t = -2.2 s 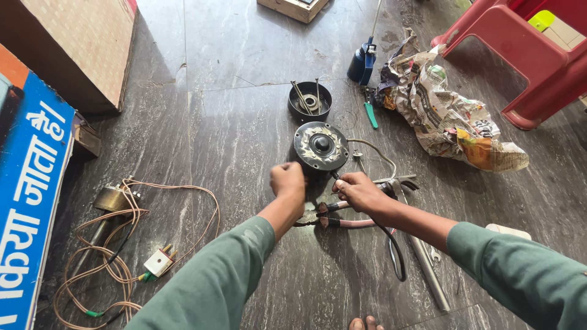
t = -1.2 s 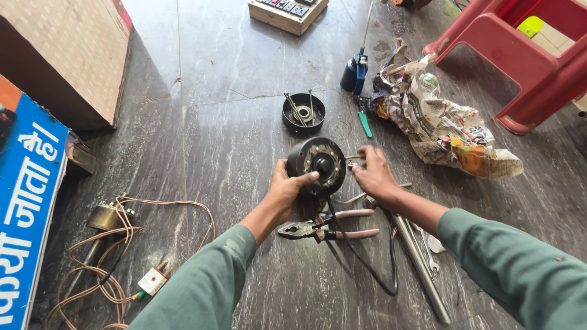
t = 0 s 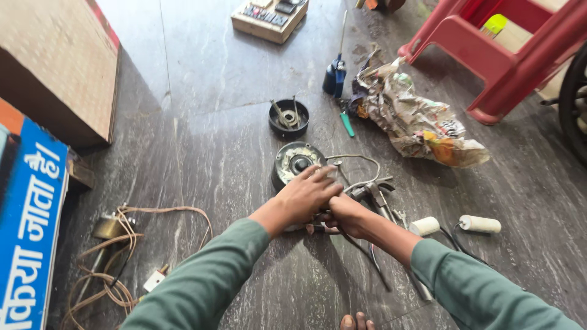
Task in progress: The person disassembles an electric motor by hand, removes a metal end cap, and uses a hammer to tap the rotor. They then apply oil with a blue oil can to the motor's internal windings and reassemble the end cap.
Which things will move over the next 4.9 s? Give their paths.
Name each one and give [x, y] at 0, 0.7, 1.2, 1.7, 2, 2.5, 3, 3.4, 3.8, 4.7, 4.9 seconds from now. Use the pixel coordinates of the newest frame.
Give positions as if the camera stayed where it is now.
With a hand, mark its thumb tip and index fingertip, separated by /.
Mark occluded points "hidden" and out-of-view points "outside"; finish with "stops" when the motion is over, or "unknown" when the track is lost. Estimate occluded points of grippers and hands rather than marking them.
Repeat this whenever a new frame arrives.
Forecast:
black electric motor with cables: [299, 168] [311, 222] [339, 212] [330, 192] [331, 188] [327, 189] [338, 199] [336, 208] [324, 199] [325, 202] [328, 207]
left hand: [316, 207]/[339, 184] [358, 257]/[361, 242] [372, 247]/[390, 227] [353, 235]/[379, 216] [342, 237]/[372, 217] [346, 234]/[364, 223] [339, 252]/[390, 222] [303, 263]/[330, 168] [326, 244]/[376, 220] [366, 240]/[374, 218] [365, 249]/[368, 225]
right hand: [321, 200]/[311, 200] [348, 257]/[345, 259] [379, 266]/[367, 270] [352, 237]/[356, 257] [344, 237]/[350, 249] [350, 254]/[354, 267] [350, 268]/[353, 283] [343, 267]/[335, 279] [328, 244]/[326, 257] [347, 253]/[348, 244] [346, 255]/[343, 256]

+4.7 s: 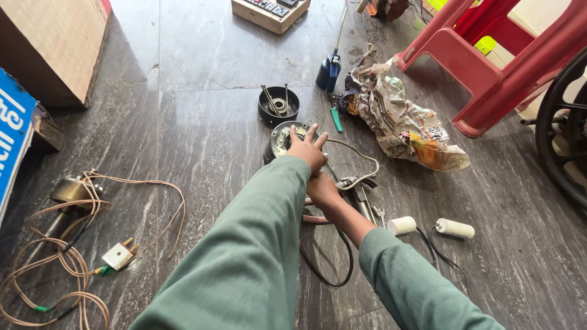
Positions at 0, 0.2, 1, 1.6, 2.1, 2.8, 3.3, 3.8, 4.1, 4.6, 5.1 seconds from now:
left hand: [316, 173]/[325, 160] [314, 178]/[319, 164] [324, 175]/[305, 184] [314, 166]/[272, 128] [325, 159]/[308, 119] [319, 159]/[318, 120] [320, 161]/[319, 121] [310, 172]/[310, 126] [308, 170]/[304, 128] [304, 169]/[283, 114] [303, 150]/[280, 126]
right hand: [301, 180]/[306, 178] [301, 182]/[301, 185] [303, 185]/[301, 190] [301, 181]/[293, 182] [307, 169]/[305, 180] [296, 171]/[291, 184] [302, 172]/[299, 175] [281, 192]/[301, 186] [290, 214]/[298, 196] [298, 191]/[307, 193] [314, 150]/[328, 128]

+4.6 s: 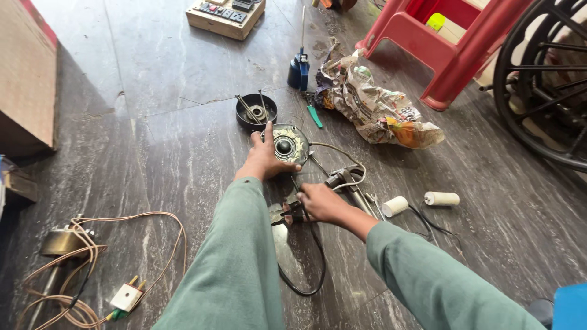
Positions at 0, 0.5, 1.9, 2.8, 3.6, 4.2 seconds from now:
black electric motor with cables: [283, 150] [289, 147] [299, 163] [304, 165] stops
left hand: [298, 171]/[266, 121] [293, 152]/[265, 132] [292, 139]/[296, 144] [300, 135]/[296, 143] [301, 136]/[280, 151] [302, 138]/[276, 157]
right hand: [297, 195]/[305, 194] [304, 151]/[314, 127] [317, 140]/[326, 157] [320, 136]/[326, 155] [317, 140]/[323, 160] [317, 140]/[323, 159]

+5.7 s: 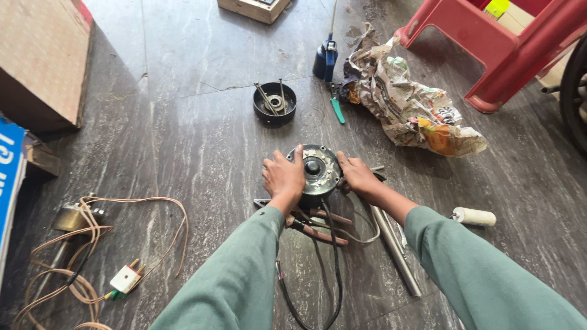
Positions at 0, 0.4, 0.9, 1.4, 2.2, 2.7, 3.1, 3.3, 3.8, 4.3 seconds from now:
black electric motor with cables: [313, 172] [313, 172] [305, 172] [279, 152] [286, 148] [277, 149] [276, 143] [273, 136] [269, 118] [272, 112]
left hand: [301, 147]/[280, 155] [300, 147]/[297, 141] [345, 187]/[339, 166] [301, 169]/[310, 158] [305, 175]/[311, 130] [310, 157]/[283, 118] [307, 147]/[281, 114] [305, 133]/[274, 104] [298, 117]/[280, 87] [299, 114]/[286, 89]
right hand: [339, 152]/[337, 174] [338, 151]/[335, 172] [349, 175]/[349, 183] [307, 173]/[309, 185] [351, 202]/[355, 173] [322, 214]/[316, 203] [293, 188]/[306, 152] [340, 134]/[324, 151] [336, 113]/[320, 133] [327, 113]/[316, 132]

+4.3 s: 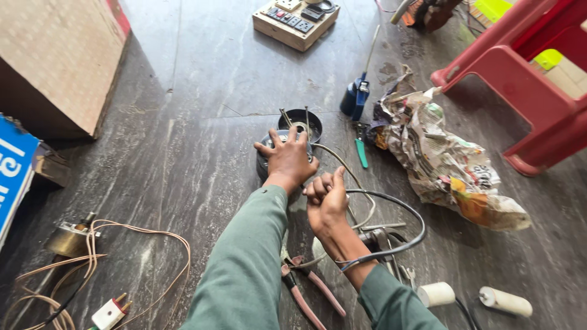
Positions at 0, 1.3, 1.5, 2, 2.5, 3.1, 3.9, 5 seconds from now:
black electric motor with cables: [284, 158] [285, 183] [283, 205] [282, 213] [278, 219] stops
left hand: [314, 163]/[304, 133] [307, 175]/[287, 150] [305, 189]/[277, 168] [255, 181]/[271, 184] [249, 178]/[278, 188] [244, 180]/[275, 188] [260, 188]/[268, 192] [278, 191]/[259, 194]
right hand: [344, 167]/[329, 188] [376, 258]/[360, 241] [346, 233]/[347, 220] [293, 210]/[299, 220] [291, 220]/[302, 237] [287, 226]/[298, 248] [284, 221]/[290, 239] [288, 233]/[293, 240]

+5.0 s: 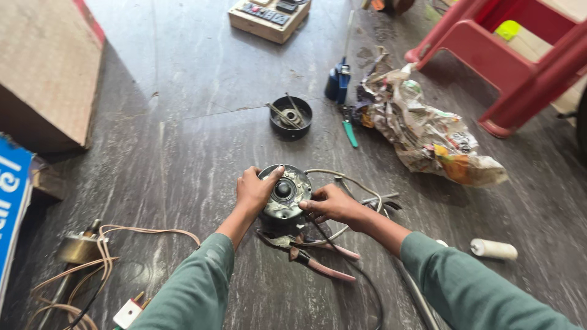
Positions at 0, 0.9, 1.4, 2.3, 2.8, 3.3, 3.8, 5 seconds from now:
black electric motor with cables: [283, 196] [302, 197] [303, 196] [310, 190] [307, 192] [306, 195] [310, 193] [305, 190]
steel claw hammer: [404, 266] [406, 262] [432, 237] [381, 235] [379, 234] [374, 234] [371, 235] [385, 246]
left hand: [283, 168]/[265, 175] [307, 174]/[278, 177] [310, 175]/[285, 182] [304, 165]/[285, 181] [295, 165]/[281, 179] [301, 181]/[277, 186] [300, 175]/[280, 179] [298, 170]/[278, 176]
right hand: [299, 203]/[303, 210] [393, 262]/[404, 251] [413, 225]/[416, 227] [361, 216]/[364, 216] [359, 219]/[365, 219] [353, 223]/[357, 224] [353, 221]/[360, 223] [366, 226]/[376, 228]

